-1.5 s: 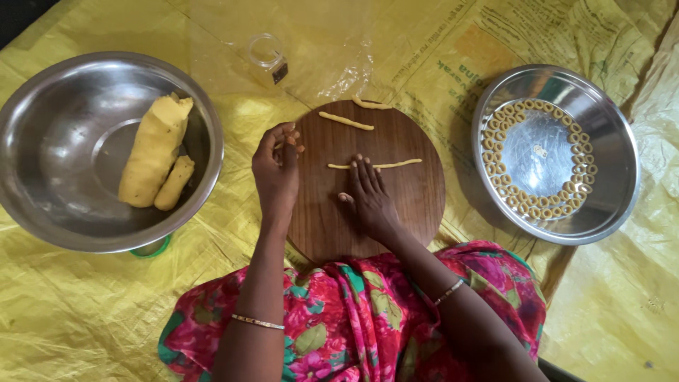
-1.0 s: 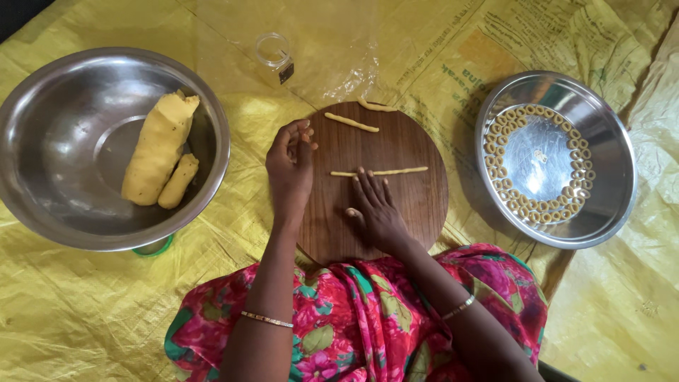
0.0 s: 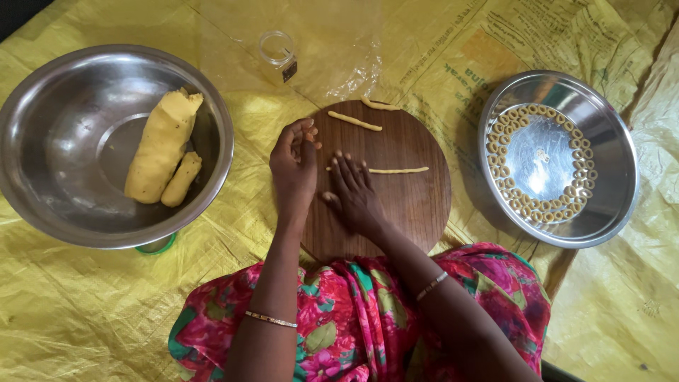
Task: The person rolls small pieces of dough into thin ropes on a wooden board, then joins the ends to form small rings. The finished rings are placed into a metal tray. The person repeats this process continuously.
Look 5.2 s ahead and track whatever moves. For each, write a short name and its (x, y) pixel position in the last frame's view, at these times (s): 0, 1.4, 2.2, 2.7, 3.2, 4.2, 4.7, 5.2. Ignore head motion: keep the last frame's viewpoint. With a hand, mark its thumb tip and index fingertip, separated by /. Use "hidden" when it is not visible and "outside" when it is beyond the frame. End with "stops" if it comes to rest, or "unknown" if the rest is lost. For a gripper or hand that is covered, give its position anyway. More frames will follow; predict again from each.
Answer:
left hand: (309, 135)/(310, 120) (312, 140)/(311, 126) (315, 141)/(314, 121) (316, 145)/(314, 127) (319, 149)/(319, 131) (327, 183)/(328, 179) (312, 180)/(316, 163) (320, 178)/(318, 171)
right hand: (325, 193)/(336, 160) (312, 213)/(318, 180) (324, 213)/(338, 177) (336, 193)/(352, 157) (355, 208)/(370, 175) (417, 178)/(412, 165) (348, 202)/(357, 167) (354, 211)/(360, 177)

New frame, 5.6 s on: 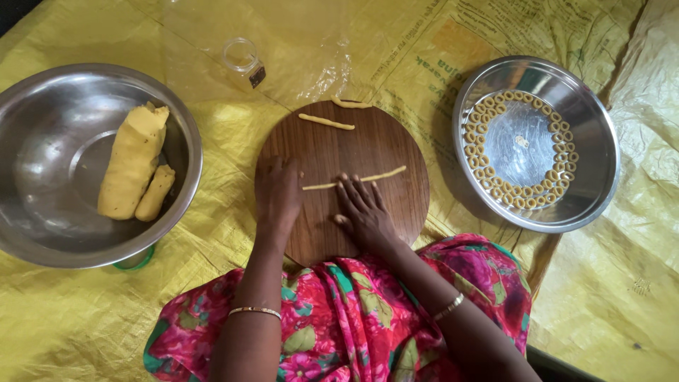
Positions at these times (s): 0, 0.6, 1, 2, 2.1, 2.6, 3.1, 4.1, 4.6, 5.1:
left hand: (298, 176)/(295, 169) (301, 174)/(297, 168) (302, 180)/(296, 170) (303, 178)/(299, 166) (305, 179)/(299, 166) (307, 178)/(302, 162) (312, 192)/(303, 165) (278, 185)/(280, 183) (279, 183)/(282, 177) (297, 178)/(293, 172)
right hand: (335, 216)/(341, 181) (338, 215)/(347, 180) (341, 208)/(350, 173) (347, 196)/(364, 159) (349, 215)/(365, 177) (355, 211)/(375, 173) (366, 195)/(379, 160) (399, 173)/(397, 163) (356, 205)/(363, 170) (360, 211)/(368, 177)

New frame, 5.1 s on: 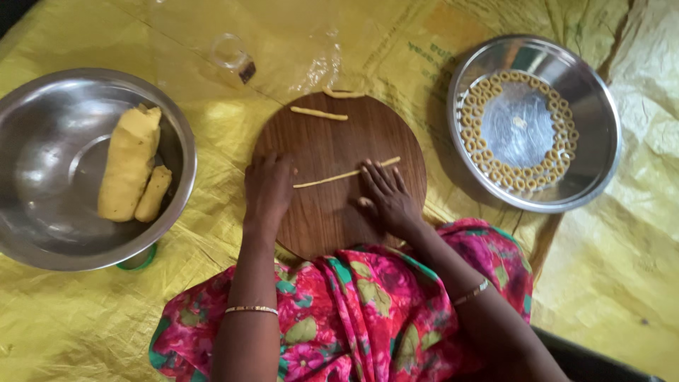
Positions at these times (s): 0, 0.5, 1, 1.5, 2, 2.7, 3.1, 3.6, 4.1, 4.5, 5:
long thin dough rope: (339, 176) (344, 177) (347, 175) (349, 167) (348, 161) (353, 176) (352, 161) (353, 159) (358, 169) (357, 168) (352, 170)
right hand: (358, 201)/(365, 166) (364, 203)/(373, 167) (370, 204)/(383, 167) (372, 198)/(390, 159) (374, 184)/(395, 147) (389, 202)/(406, 161) (392, 188)/(410, 151) (399, 178)/(417, 145) (431, 170)/(425, 152) (430, 163)/(433, 155) (420, 169)/(416, 157)

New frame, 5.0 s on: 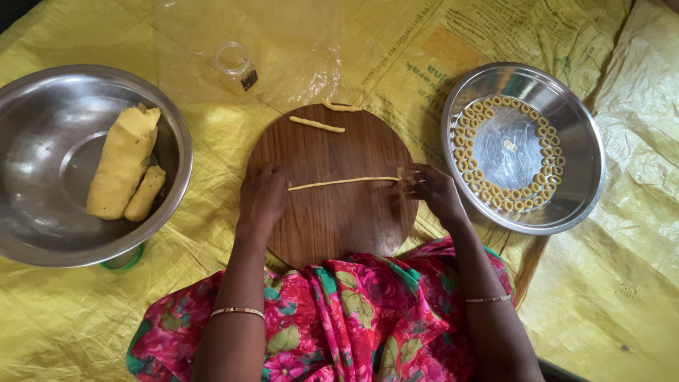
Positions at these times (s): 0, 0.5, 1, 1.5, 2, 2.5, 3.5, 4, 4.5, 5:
long thin dough rope: (348, 180) (350, 180) (347, 179) (328, 182) (325, 185) (327, 187) (336, 180) stops
left hand: (288, 184)/(282, 175) (288, 184)/(283, 176) (310, 177)/(311, 168) (331, 184)/(339, 188) (341, 173)/(345, 172) (345, 178)/(347, 178) (339, 179)/(337, 169) (342, 168)/(340, 166) (344, 174)/(345, 174) (340, 168)/(342, 167)
right hand: (415, 181)/(411, 169) (406, 193)/(402, 187) (386, 183)/(390, 179) (363, 197)/(358, 196) (356, 185)/(355, 180) (354, 187)/(353, 178) (357, 189)/(353, 177) (355, 178)/(349, 175) unknown

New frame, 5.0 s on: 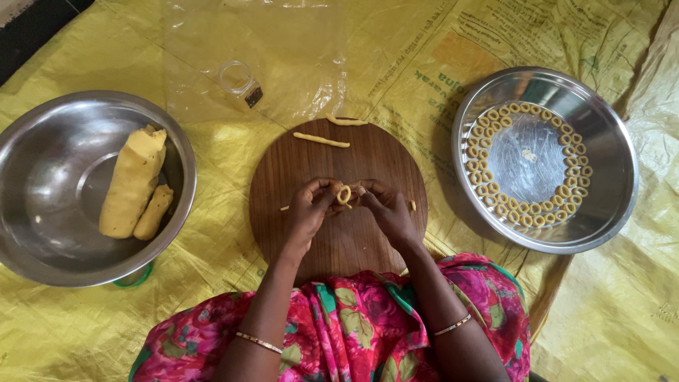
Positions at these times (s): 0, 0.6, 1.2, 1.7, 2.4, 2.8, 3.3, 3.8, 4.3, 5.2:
long thin dough rope: (334, 197) (338, 196) (320, 201) (334, 196) (335, 198) (334, 198) (327, 201) (301, 201) (293, 201) (330, 196)
small dough ring: (344, 195) (333, 209) (334, 213) stops
left hand: (338, 187)/(341, 185) (331, 200)/(331, 199) (332, 201)/(342, 209) (327, 188)/(327, 186) (335, 194)/(338, 190) (337, 200)/(339, 190) (331, 213)/(325, 197) (318, 217)/(314, 199) (322, 210)/(318, 194) (327, 187)/(329, 187)
right hand: (360, 191)/(351, 189) (367, 183)/(362, 174) (349, 201)/(344, 190) (361, 198)/(358, 192) (343, 205)/(344, 192) (341, 204)/(343, 189) (338, 211)/(332, 190) (329, 222)/(324, 195) (329, 219)/(326, 204) (342, 198)/(338, 193)

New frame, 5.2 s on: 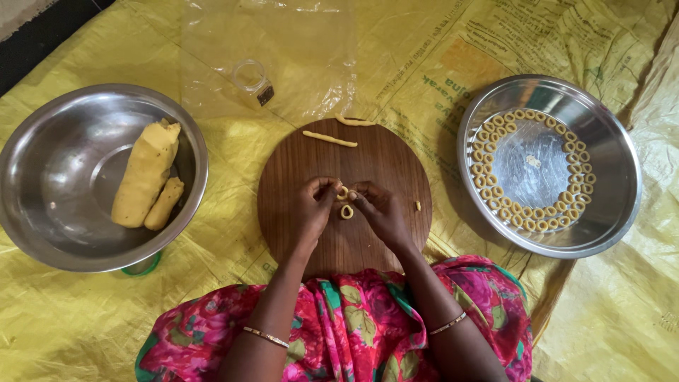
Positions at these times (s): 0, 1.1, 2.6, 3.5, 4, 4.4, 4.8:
left hand: (338, 184)/(340, 184) (340, 187)/(340, 179) (334, 183)/(338, 181) (345, 193)/(346, 189) (342, 202)/(342, 190) (343, 192)/(344, 185) (344, 187)/(346, 187)

